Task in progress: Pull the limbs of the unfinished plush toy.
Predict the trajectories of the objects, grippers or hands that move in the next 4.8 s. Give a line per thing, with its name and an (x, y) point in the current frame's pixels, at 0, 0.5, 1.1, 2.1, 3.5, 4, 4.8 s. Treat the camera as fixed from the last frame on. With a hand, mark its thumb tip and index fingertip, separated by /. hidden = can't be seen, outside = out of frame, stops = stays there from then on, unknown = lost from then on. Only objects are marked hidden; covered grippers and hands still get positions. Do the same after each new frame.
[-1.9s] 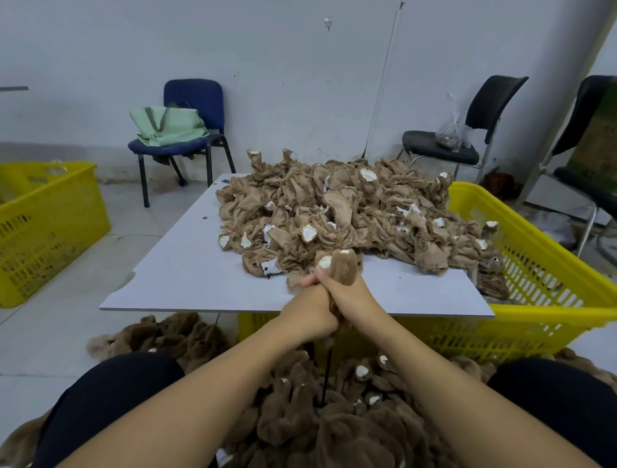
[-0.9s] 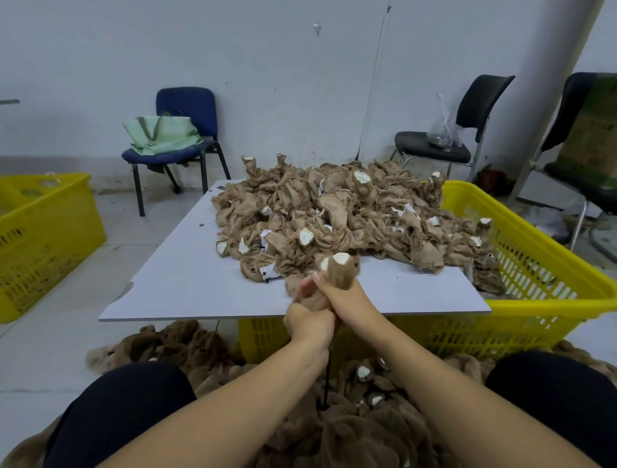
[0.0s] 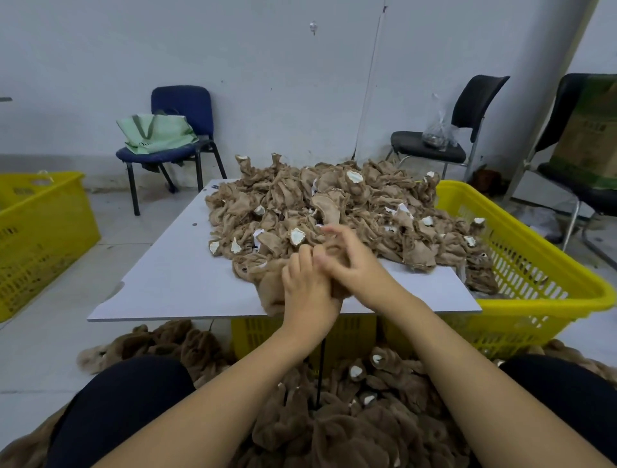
brown unstuffed plush toy: (307, 272) (321, 265) (323, 259) (323, 280) (314, 275) (311, 275) (316, 289)
left hand: (336, 283)/(325, 252) (336, 263)/(328, 257) (331, 266)/(319, 257) (328, 304)/(325, 257) (326, 267)/(328, 236) (349, 249)/(342, 246) (355, 235)/(357, 252)
right hand: (313, 255)/(316, 236) (300, 263)/(310, 256) (315, 253)/(329, 263) (312, 282)/(318, 280) (313, 270)/(315, 277) unknown

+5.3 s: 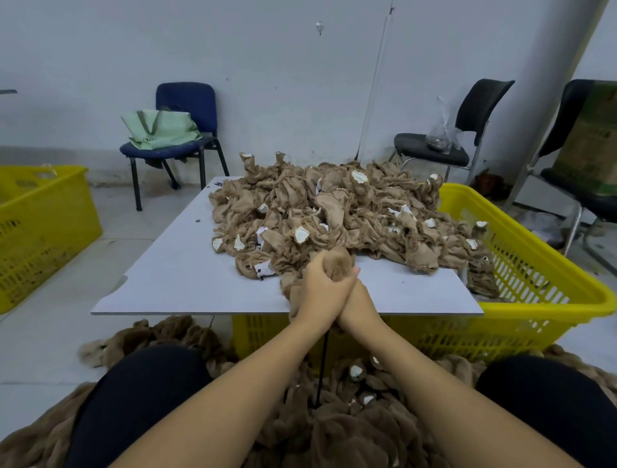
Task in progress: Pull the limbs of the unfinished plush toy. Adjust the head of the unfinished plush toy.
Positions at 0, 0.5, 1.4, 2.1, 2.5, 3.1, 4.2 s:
brown unstuffed plush toy: (323, 278) (321, 280) (338, 289) (331, 277) (340, 284) (335, 277) (331, 282)
left hand: (359, 266)/(347, 261) (363, 267)/(342, 256) (339, 262)/(338, 255) (314, 242)/(312, 254) (326, 245)/(322, 260) (340, 272)/(328, 269) (341, 289)/(346, 265)
right hand: (322, 287)/(319, 289) (322, 308)/(322, 286) (345, 251)/(353, 269) (336, 237)/(336, 259) (343, 238)/(342, 258) (341, 254)/(329, 254) (340, 274)/(341, 274)

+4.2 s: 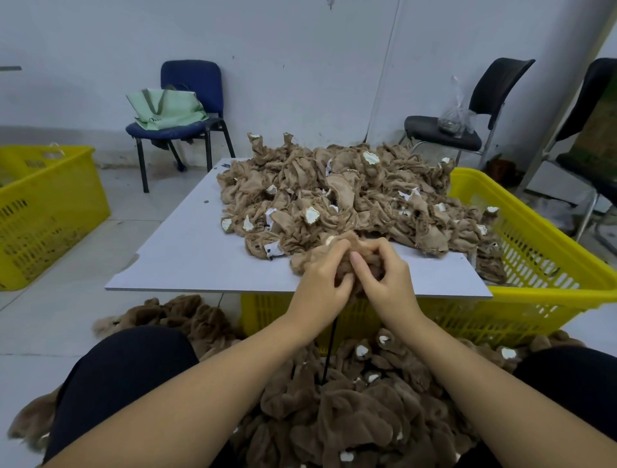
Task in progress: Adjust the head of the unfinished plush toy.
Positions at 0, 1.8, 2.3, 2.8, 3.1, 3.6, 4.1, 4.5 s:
brown unstuffed plush toy: (342, 261) (335, 268) (333, 248) (339, 268) (353, 235) (352, 241) (359, 254) (356, 249)
left hand: (352, 268)/(358, 244) (367, 250)/(357, 249) (356, 207)/(365, 239) (375, 254)/(362, 251) (335, 203)/(325, 219) (344, 243)/(322, 227) (334, 249)/(346, 242) (335, 236)/(344, 240)

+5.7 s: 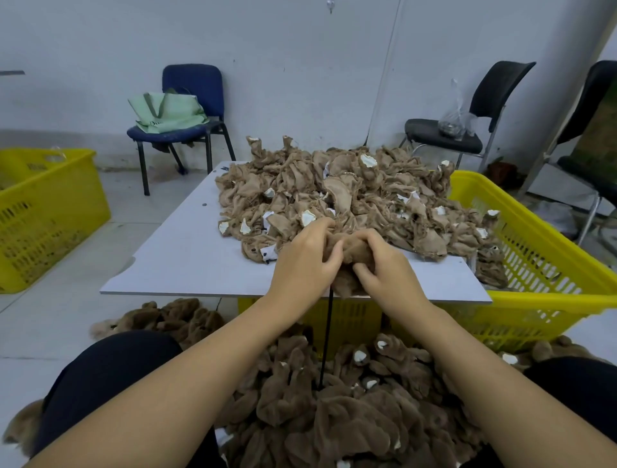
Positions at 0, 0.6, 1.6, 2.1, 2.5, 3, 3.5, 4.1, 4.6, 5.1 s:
brown unstuffed plush toy: (347, 257) (345, 263) (343, 266) (341, 273) (347, 266) (344, 257) (345, 262) (348, 267) (341, 265) (340, 263)
left hand: (340, 239)/(338, 230) (341, 234)/(335, 253) (351, 253)/(329, 261) (356, 237)/(340, 265) (349, 242)/(338, 249) (337, 249)/(348, 221) (338, 242)/(361, 234) (343, 256)/(332, 260) (349, 260)/(334, 244) (339, 273)/(325, 251)
right hand: (356, 262)/(349, 245) (357, 260)/(355, 244) (347, 268)/(348, 259) (349, 256)/(341, 259) (355, 258)/(338, 243) (358, 266)/(334, 247) (357, 256)/(350, 257) (361, 255)/(353, 242) (340, 238)/(333, 240) (338, 263)/(332, 252)

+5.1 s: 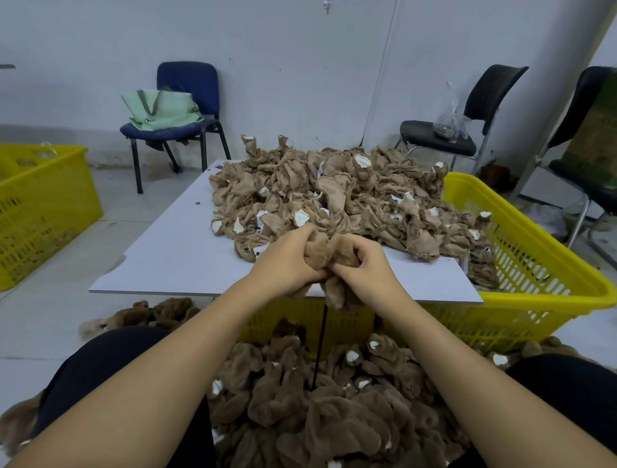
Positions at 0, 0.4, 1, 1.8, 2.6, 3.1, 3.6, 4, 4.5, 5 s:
brown unstuffed plush toy: (333, 262) (332, 259) (339, 264) (328, 279) (331, 271) (343, 262) (334, 280) (334, 265) (329, 273) (325, 280)
left hand: (331, 273)/(317, 251) (318, 266)/(325, 244) (335, 252)/(332, 249) (329, 242)/(341, 249) (330, 238)/(338, 236) (335, 233)/(342, 234) (335, 255)/(337, 238) (341, 232)/(349, 236) (348, 243)/(344, 274) (331, 225)/(343, 242)
right hand: (331, 263)/(324, 251) (336, 268)/(323, 245) (343, 266)/(348, 273) (341, 266)/(341, 263) (338, 272)/(338, 267) (353, 254)/(344, 246) (343, 279)/(338, 280) (347, 252)/(339, 260) (341, 275)/(335, 281) (346, 264)/(332, 245)

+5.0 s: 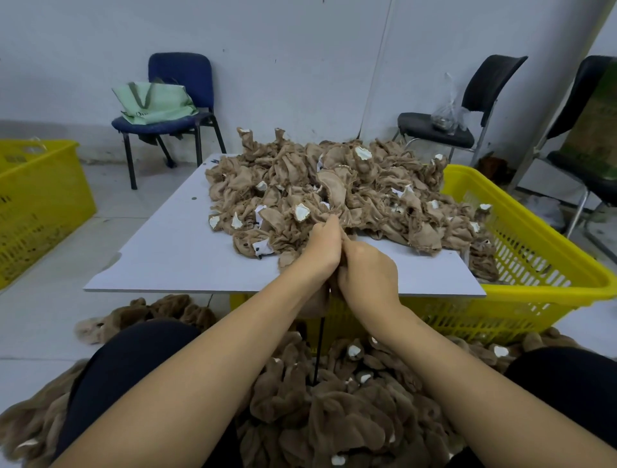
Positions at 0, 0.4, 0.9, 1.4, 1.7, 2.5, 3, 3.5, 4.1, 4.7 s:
brown unstuffed plush toy: (328, 275) (331, 281) (323, 276) (311, 280) (300, 295) (272, 293) (281, 301) (279, 296) (288, 284) (289, 301)
left hand: (333, 219)/(346, 236) (331, 228)/(341, 249) (343, 237)/(346, 261) (335, 246)/(315, 253) (318, 240)/(307, 260) (252, 236)/(291, 269) (280, 236)/(306, 276) (269, 246)/(303, 280) (293, 236)/(312, 269) (285, 258)/(318, 292)
right hand: (350, 259)/(335, 239) (348, 280)/(341, 276) (335, 266)/(334, 257) (317, 278)/(313, 278) (303, 290)/(302, 297) (274, 286)/(277, 292) (281, 294)/(282, 292) (278, 299)/(284, 307) (289, 282)/(289, 284) (289, 305)/(284, 308)

